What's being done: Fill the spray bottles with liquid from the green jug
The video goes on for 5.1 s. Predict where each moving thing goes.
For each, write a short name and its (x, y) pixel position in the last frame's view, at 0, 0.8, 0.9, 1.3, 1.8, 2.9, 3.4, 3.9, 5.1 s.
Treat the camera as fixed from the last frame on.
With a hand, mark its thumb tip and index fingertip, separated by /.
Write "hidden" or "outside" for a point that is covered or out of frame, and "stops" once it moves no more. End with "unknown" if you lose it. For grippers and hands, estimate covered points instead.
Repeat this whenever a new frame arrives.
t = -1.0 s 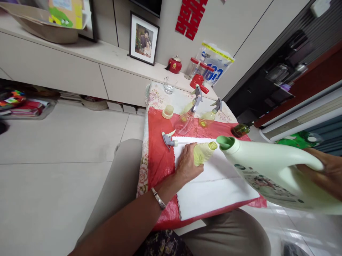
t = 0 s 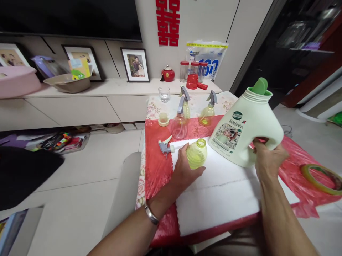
yellow spray bottle body: (197, 155) (211, 165) stops
grey trigger spray head: (165, 147) (166, 148) (166, 149) (166, 146) (160, 144) (188, 103) (210, 129) (210, 133) (203, 134)
left hand: (202, 168)/(188, 144) (167, 154)/(167, 146) (164, 154)/(165, 147) (170, 155)/(172, 145) (162, 152)/(168, 142) (191, 128)/(204, 135) (204, 146)/(221, 162) (202, 157)/(216, 158) (204, 144)/(202, 136)
right hand: (257, 135)/(257, 139) (262, 153)/(265, 136) unknown

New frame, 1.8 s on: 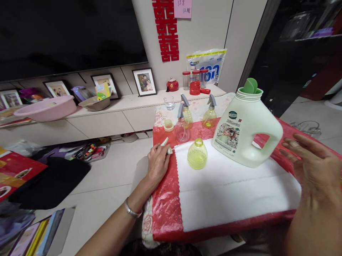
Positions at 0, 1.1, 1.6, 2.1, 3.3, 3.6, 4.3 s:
grey trigger spray head: (166, 147) (181, 108) (205, 129) (206, 133) (202, 134) stops
left hand: (167, 154)/(172, 145) (180, 128)/(194, 134) (197, 144)/(215, 158) (198, 155)/(210, 154) (199, 142)/(198, 136) (203, 147)/(200, 136) (203, 147)/(200, 137)
right hand: (285, 146)/(293, 136) (295, 143)/(304, 131) (294, 141)/(307, 127) (216, 159)/(211, 147) (202, 142)/(203, 149) (203, 143)/(202, 148) (202, 143)/(199, 139)

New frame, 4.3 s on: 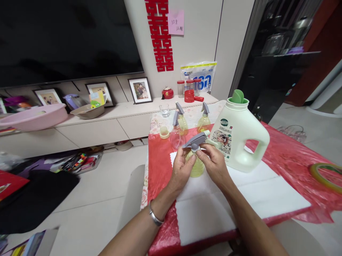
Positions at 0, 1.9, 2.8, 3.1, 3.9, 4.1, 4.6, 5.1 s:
yellow spray bottle body: (197, 166) (191, 163) stops
grey trigger spray head: (196, 142) (197, 141) (199, 142) (198, 143) (199, 145) (199, 148) (197, 148) (194, 147)
left hand: (198, 154)/(195, 144) (194, 151)/(196, 145) stops
right hand: (197, 150)/(194, 146) (219, 173)/(219, 164) (198, 153)/(193, 145) (196, 153)/(192, 147) (195, 154)/(193, 145) (195, 157)/(194, 146) (197, 154)/(194, 146) (199, 153)/(195, 147)

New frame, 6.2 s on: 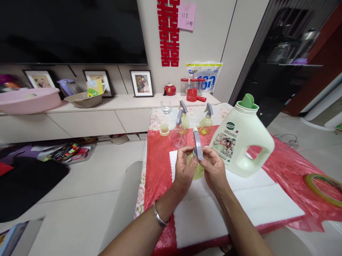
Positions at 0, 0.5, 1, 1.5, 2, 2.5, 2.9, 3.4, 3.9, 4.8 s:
grey trigger spray head: (198, 145) (199, 144) (200, 144) (203, 147) (204, 150) (203, 150) (198, 151) (196, 148) stops

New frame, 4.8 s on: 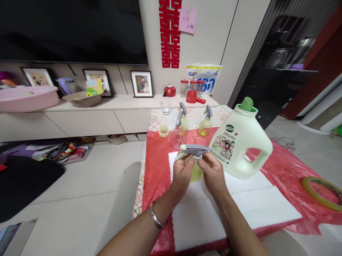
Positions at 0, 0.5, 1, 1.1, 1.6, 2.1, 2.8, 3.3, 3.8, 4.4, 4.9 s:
yellow spray bottle body: (196, 171) (194, 168) (195, 166) (197, 165) (199, 163) (235, 181) (284, 135) (272, 131) (268, 126) hidden hidden
grey trigger spray head: (194, 150) (195, 148) (204, 145) (209, 143) (229, 132) hidden (304, 118) (283, 116) (278, 113) hidden hidden
left hand: (198, 155)/(199, 151) (189, 155)/(191, 151) (189, 155)/(193, 153) (190, 155)/(194, 153) (196, 163)/(208, 161) (206, 180)/(214, 170) (200, 163)/(206, 159) (202, 161)/(207, 159) (205, 166)/(209, 160) (199, 162)/(204, 157) (197, 160)/(203, 156)
right hand: (197, 159)/(195, 155) (190, 169)/(193, 151) (191, 168)/(198, 152) (195, 166)/(202, 151) (212, 164)/(220, 144) (240, 185)/(260, 157) (278, 131)/(280, 131) (264, 129)/(267, 128) unknown

